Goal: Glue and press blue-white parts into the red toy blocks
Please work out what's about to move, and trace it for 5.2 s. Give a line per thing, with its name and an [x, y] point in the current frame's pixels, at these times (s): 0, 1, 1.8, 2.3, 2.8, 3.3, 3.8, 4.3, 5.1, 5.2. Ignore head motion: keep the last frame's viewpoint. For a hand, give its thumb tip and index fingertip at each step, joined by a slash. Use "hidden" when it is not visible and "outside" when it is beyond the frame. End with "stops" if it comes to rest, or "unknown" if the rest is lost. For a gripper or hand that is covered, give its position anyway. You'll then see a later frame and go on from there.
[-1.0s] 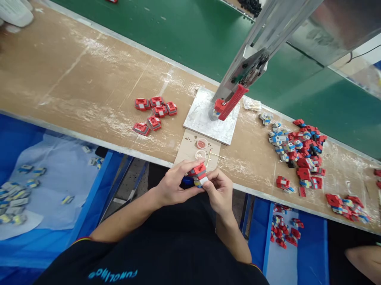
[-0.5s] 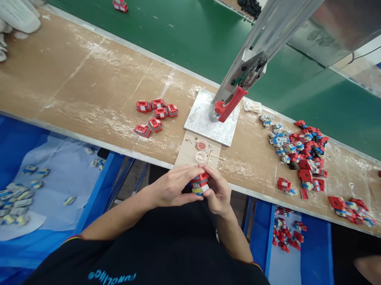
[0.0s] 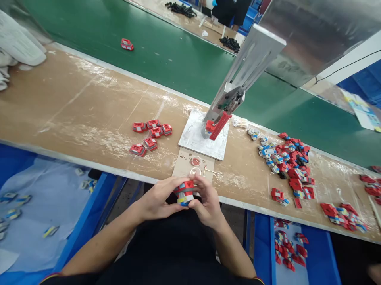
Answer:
red toy block with blue-white insert: [210, 126] [210, 126] [212, 152] [258, 106] [266, 106] stops
red toy block with blue-white insert: [185, 192] hidden [199, 171] [180, 140] [206, 120] [211, 124] [212, 126] [211, 125] [210, 130] [210, 131]
red toy block: [127, 44] [127, 44] [127, 44] [127, 44] [127, 44] [127, 44] [127, 44] [127, 44] [127, 44] [192, 34]
red-handled press lever: [220, 126] [230, 131] [289, 28] [289, 28] [289, 28] [296, 30] [226, 134] [219, 128] [220, 125] [220, 125]
right hand: [197, 202]/[200, 174] [230, 145]/[233, 144] [209, 163]/[213, 143] [258, 100]/[256, 103] [271, 87]/[278, 77] [266, 48]/[282, 19] [235, 142]/[235, 130] [210, 137]/[211, 133] [188, 77]/[186, 70] [183, 76]/[181, 71]

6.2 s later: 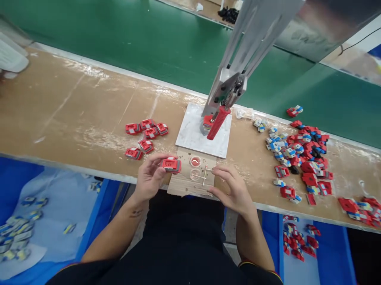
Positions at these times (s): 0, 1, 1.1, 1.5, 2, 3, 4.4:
red toy block: [171, 165] [183, 172] [183, 173] [186, 182] stops
wooden glue swab: [199, 177] [195, 174] [197, 174] [186, 178] [182, 180] [180, 178] [181, 175]
left hand: [164, 168]/[169, 157] [184, 178]/[180, 165] [183, 179]/[179, 166] [185, 188]/[180, 175] stops
right hand: [205, 185]/[207, 169] [197, 176]/[194, 180] [204, 175]/[201, 179] [199, 178]/[200, 181] [192, 180]/[193, 182] [191, 179]/[191, 187] [194, 175]/[193, 179]

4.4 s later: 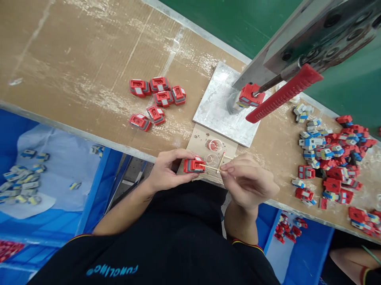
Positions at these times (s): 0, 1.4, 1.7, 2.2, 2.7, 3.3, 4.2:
red toy block: [194, 165] [192, 164] [191, 161] [193, 161] [194, 162] [193, 162] [186, 158]
wooden glue swab: [210, 167] [209, 169] [217, 161] [211, 170] [205, 171] [207, 170] [221, 162]
left hand: [199, 177]/[198, 159] [195, 170]/[197, 160] [195, 169]/[192, 157] [196, 168]/[194, 160] [195, 169]/[195, 161] [195, 169]/[196, 161] [191, 167]/[189, 152]
right hand: [221, 167]/[223, 173] [220, 168]/[221, 179] [223, 160]/[221, 168] [221, 172]/[222, 181] [213, 172]/[214, 183] [214, 171]/[215, 180] [226, 166]/[226, 171]

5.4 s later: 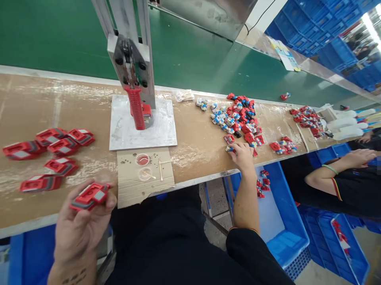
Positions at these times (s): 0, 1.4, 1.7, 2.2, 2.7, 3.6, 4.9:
red toy block with blue-white insert: [145, 111] [145, 111] [145, 111] [145, 111] [145, 111] [145, 111] [178, 77]
red toy block: [90, 196] [141, 188] [139, 198] [133, 208] [76, 202] [79, 150] [104, 115]
blue-white toy part: [229, 149] [138, 196] [129, 215] [115, 239] [36, 245] [71, 160] hidden
red-handled press lever: [136, 108] [136, 108] [136, 108] [136, 108] [136, 108] hidden outside
left hand: [87, 206]/[89, 182] [148, 204]/[139, 187] [154, 218]/[136, 201] [148, 241]/[120, 200] [84, 233]/[75, 195] [94, 161]/[80, 145] [116, 122]/[104, 114]
right hand: [231, 151]/[228, 147] [151, 195]/[155, 189] [138, 219]/[143, 183] [145, 241]/[138, 190] [158, 185]/[159, 151] unknown

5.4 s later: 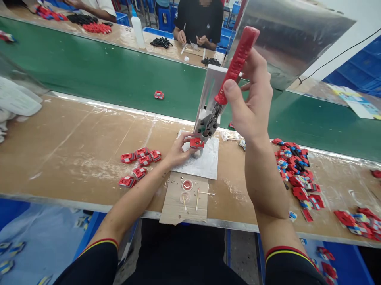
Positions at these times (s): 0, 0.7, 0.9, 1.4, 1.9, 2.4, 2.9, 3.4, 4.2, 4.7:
red toy block: [159, 95] [159, 95] [159, 95] [159, 95] [159, 95] [159, 95] [159, 95] [163, 144] [173, 245] [164, 202]
red-handled press lever: [237, 65] [204, 161] [205, 162] [204, 161] [203, 160] [200, 151] stops
left hand: [198, 149]/[194, 136] [198, 152]/[198, 142] [199, 152]/[198, 142] [200, 152]/[200, 143] [200, 152]/[200, 145] [199, 153]/[199, 144] [198, 155]/[199, 149] [198, 154]/[198, 150] [169, 247]/[171, 228] [164, 200]/[168, 191]
right hand: [234, 81]/[236, 45] [211, 156]/[206, 156] [217, 162]/[218, 156] [204, 170]/[221, 165] [197, 173]/[210, 172] [208, 169]/[213, 167] unknown

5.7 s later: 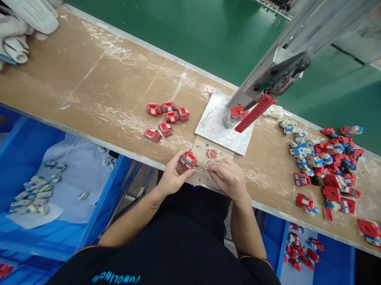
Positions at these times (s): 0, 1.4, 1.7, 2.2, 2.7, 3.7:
red toy block: [189, 160] [192, 180] [191, 181] [188, 170] [193, 173] [189, 172]
wooden glue swab: [208, 166] [200, 183] [205, 182] [211, 165] [209, 180] [212, 167]
left hand: [196, 170]/[192, 151] [201, 181]/[194, 178] [201, 180]/[194, 178] [200, 180]/[192, 166] [202, 183]/[201, 170] [198, 181]/[198, 169]
right hand: [210, 168]/[207, 171] [207, 185]/[207, 191] [210, 182]/[209, 189] [215, 164]/[212, 170] [219, 180]/[220, 185] [216, 167]/[215, 172]

